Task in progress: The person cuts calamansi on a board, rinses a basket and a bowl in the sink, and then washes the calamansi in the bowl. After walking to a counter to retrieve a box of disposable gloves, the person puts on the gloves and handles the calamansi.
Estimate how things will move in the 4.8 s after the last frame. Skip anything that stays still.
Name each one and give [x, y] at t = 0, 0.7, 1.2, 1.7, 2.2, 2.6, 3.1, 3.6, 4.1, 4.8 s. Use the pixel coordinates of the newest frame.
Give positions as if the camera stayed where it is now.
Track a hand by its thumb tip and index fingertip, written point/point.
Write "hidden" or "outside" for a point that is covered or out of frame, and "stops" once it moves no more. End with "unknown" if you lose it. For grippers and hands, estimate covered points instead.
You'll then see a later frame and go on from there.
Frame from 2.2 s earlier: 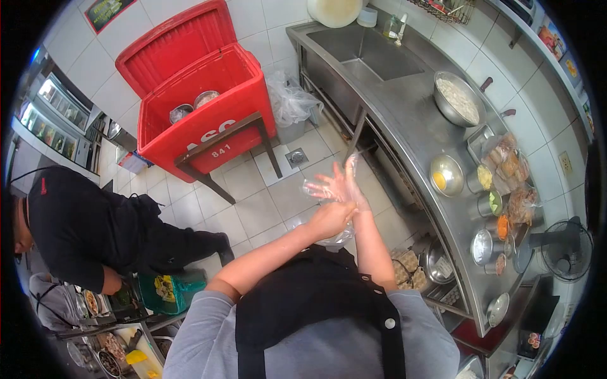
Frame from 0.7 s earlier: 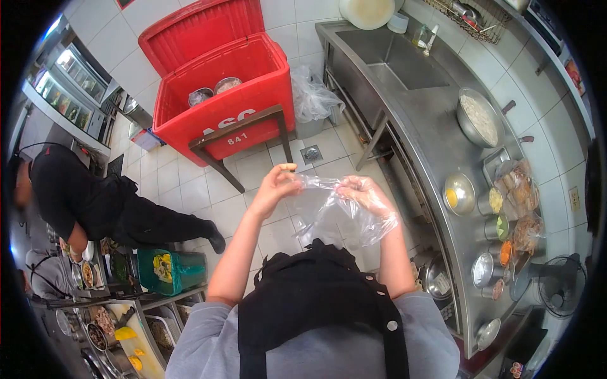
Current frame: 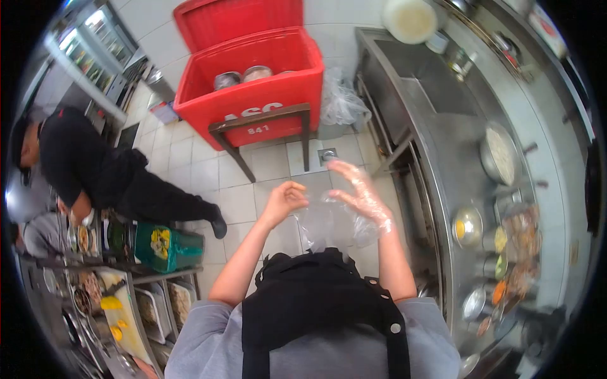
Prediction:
left hand: [305, 198]/[303, 188] [174, 182]/[175, 185] [144, 139]/[143, 139] [139, 102]/[138, 99] [141, 93]/[141, 87] [136, 100]/[138, 100] [114, 118]/[117, 115] [97, 111]/[100, 110] [96, 90]/[100, 91] [103, 64]/[108, 63]
right hand: [330, 193]/[333, 162] [180, 175]/[182, 174] [160, 111]/[160, 114] [144, 84]/[146, 86] [147, 86]/[150, 86] [134, 97]/[134, 97] [114, 109]/[113, 110] [98, 107]/[98, 106] [97, 90]/[97, 90] [104, 65]/[105, 65]

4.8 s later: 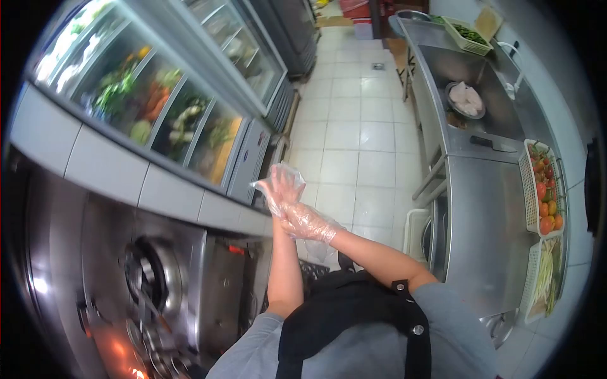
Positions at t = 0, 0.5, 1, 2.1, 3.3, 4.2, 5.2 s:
left hand: [258, 178]/[276, 163] [307, 64]/[330, 61] [322, 22]/[345, 26] outside outside outside outside
right hand: [286, 217]/[286, 209] [319, 93]/[322, 93] [351, 23]/[351, 26] [369, 1]/[369, 1] outside outside outside

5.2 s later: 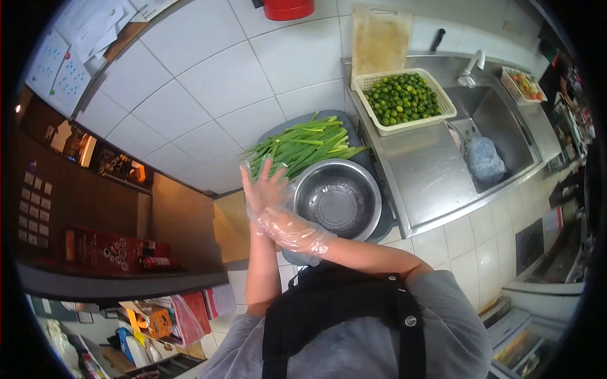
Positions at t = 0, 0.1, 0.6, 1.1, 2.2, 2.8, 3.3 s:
cream plastic basket of calamansi: [402, 99] [402, 99] [402, 99] [405, 99] [425, 148] [425, 148] [418, 123]
single green calamansi: hidden hidden hidden hidden [437, 153] [373, 197] hidden
left hand: [243, 167]/[271, 159] [245, 165]/[271, 158] [267, 161]/[286, 149] [351, 178]/[358, 183] [431, 158]/[428, 150] [376, 201]/[374, 191] [323, 234]/[322, 239]
right hand: [266, 223]/[266, 220] [268, 222]/[269, 219] [299, 216]/[299, 211] [404, 131]/[403, 122] [449, 155]/[444, 149] [400, 192]/[398, 178] [418, 160]/[417, 152]

